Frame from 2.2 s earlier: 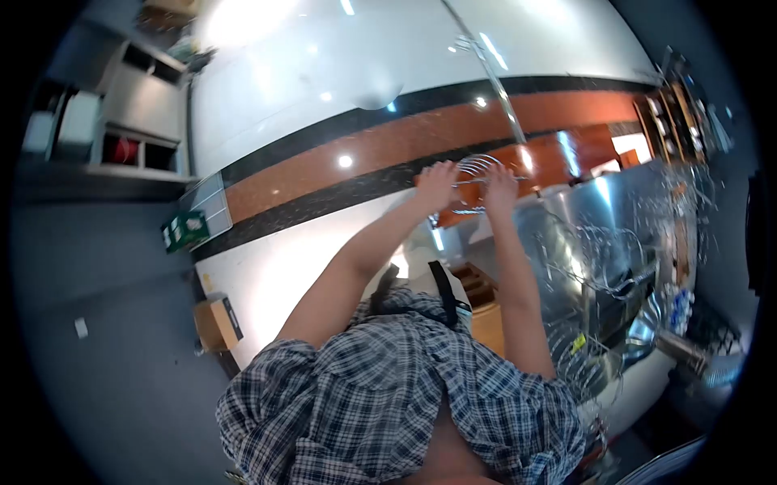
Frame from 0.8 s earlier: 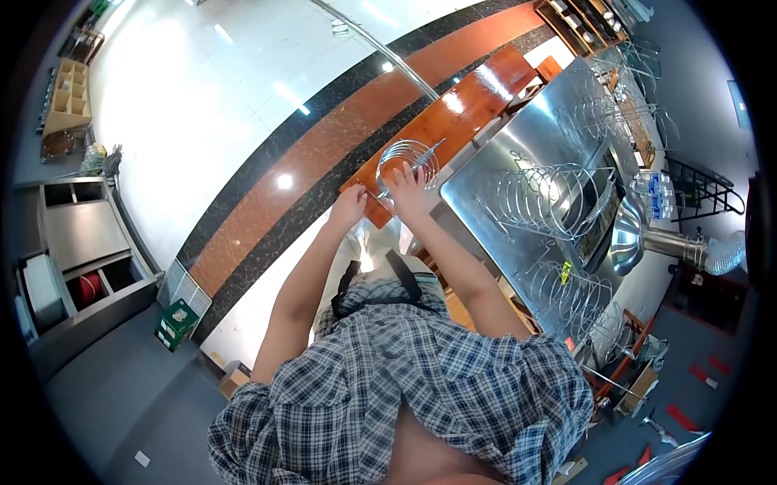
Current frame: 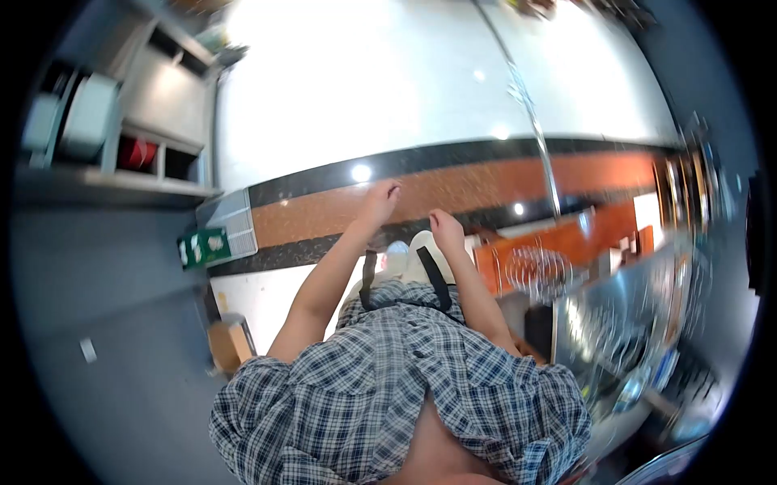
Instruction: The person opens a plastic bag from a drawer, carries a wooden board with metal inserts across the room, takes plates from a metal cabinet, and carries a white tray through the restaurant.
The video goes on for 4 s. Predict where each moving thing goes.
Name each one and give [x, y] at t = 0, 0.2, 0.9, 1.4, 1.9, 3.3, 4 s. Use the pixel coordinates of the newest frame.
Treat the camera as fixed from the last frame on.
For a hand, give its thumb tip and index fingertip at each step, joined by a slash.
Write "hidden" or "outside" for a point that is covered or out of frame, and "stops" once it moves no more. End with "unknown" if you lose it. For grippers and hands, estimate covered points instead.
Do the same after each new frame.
stack of white rectangular trays: hidden hidden hidden [51, 159] [51, 159] [73, 139] [81, 136]
left hand: [396, 191]/[397, 188] [324, 225]/[326, 223] [203, 254]/[213, 256] [170, 204]/[166, 199] [111, 158]/[101, 159] [105, 152]/[97, 163] [107, 157]/[107, 167]
right hand: [432, 217]/[432, 215] [380, 251]/[383, 247] [256, 228]/[267, 225] [206, 178]/[206, 174] [134, 101]/[125, 95] [128, 75]/[123, 71] [133, 84]/[124, 77]

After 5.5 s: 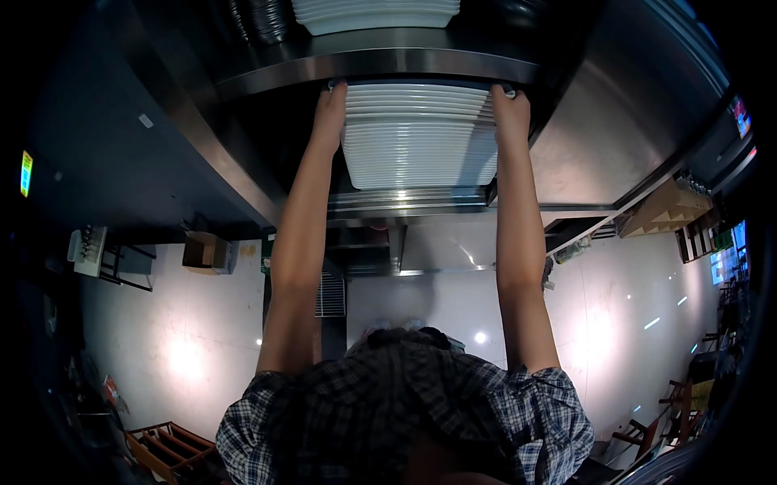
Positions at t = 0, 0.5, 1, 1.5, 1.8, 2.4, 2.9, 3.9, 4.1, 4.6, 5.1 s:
left hand: [342, 83]/[347, 85] [347, 86]/[344, 86] [352, 113]/[332, 127] outside outside outside outside outside outside outside outside
right hand: [495, 86]/[504, 89] [495, 88]/[506, 93] [481, 97]/[499, 105] outside outside outside outside outside outside outside outside

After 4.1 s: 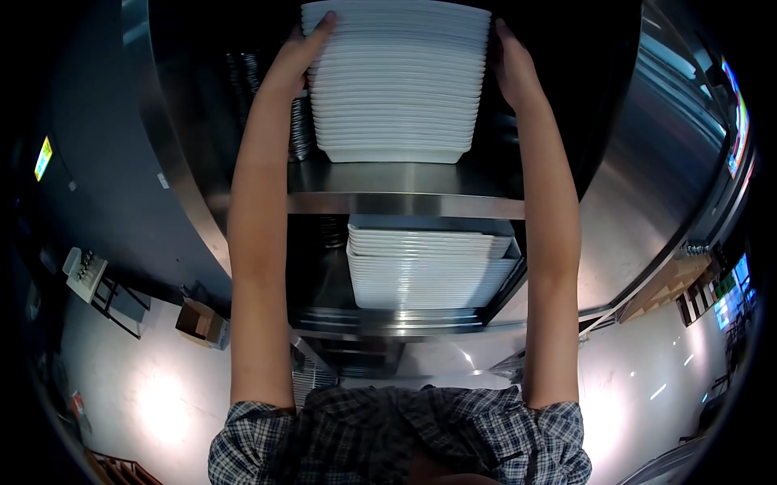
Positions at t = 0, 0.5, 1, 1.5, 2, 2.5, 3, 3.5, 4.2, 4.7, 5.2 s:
stack of white rectangular trays: [397, 21] [396, 23] [397, 22] [397, 6] [438, 42] [448, 110] outside outside [439, 453] [441, 416] [432, 387]
left hand: [338, 18]/[315, 24] [336, 26]/[327, 28] [325, 5]/[318, 3] [302, 2]/outside [292, 32]/[293, 1] [174, 157]/[201, 43] [112, 439]/[64, 265] outside/[169, 407] [288, 484]/[238, 373] [297, 454]/[250, 318] [233, 367]/[311, 336]
right hand: [498, 22]/[481, 25] [454, 32]/[467, 33] [465, 10]/[469, 6] [489, 9]/outside [566, 64]/[558, 26] [659, 195]/[645, 84] outside/[718, 372] outside/[662, 426] [553, 470]/[597, 380] [586, 435]/[592, 352] [618, 358]/[559, 346]

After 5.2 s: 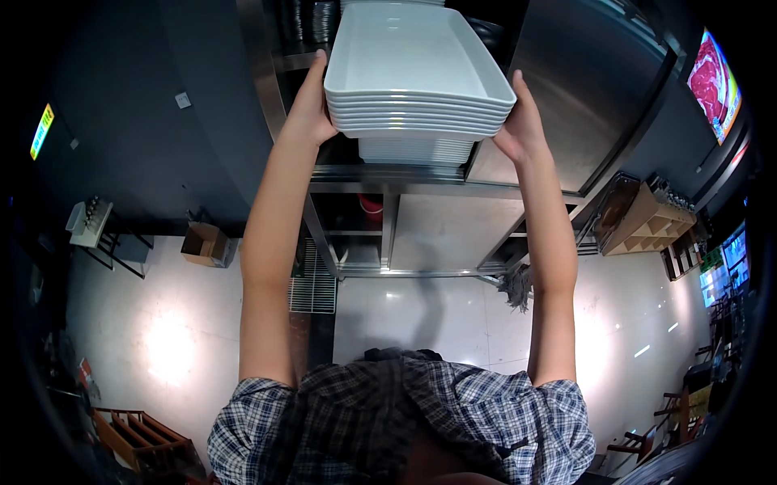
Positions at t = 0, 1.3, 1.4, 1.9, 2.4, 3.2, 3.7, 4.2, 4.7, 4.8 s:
stack of white rectangular trays: [415, 73] [417, 234] [417, 249] [441, 336] [455, 469] outside outside hidden hidden hidden
left hand: [323, 53]/[357, 59] [376, 247]/[369, 243] [379, 261]/[371, 258] [404, 320]/[404, 315] [455, 443]/[457, 436] outside outside unknown
right hand: [518, 73]/[482, 72] [461, 261]/[464, 249] [460, 278]/[466, 267] [451, 379]/[464, 373] outside outside outside unknown

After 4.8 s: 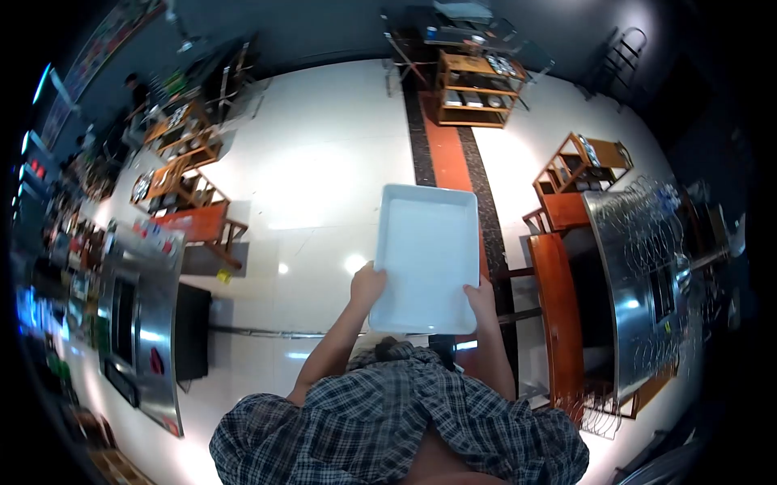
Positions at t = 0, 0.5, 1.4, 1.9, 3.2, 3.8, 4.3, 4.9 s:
stack of white rectangular trays: [426, 258] [495, 173] [547, 98] [573, 90] [609, 113] [609, 115] [604, 122] [606, 151]
left hand: [383, 270]/[378, 268] [462, 165]/[457, 166] [528, 86]/[525, 87] [559, 77]/[557, 78] [603, 102]/[601, 104] [608, 105]/[607, 106] [604, 112]/[603, 113] [609, 143]/[607, 144]
right hand: [466, 286]/[467, 274] [521, 202]/[522, 197] [560, 114]/[561, 114] [580, 105]/[581, 106] [607, 115]/[608, 120] [603, 117]/[604, 124] [596, 123]/[597, 128] [597, 146]/[597, 153]

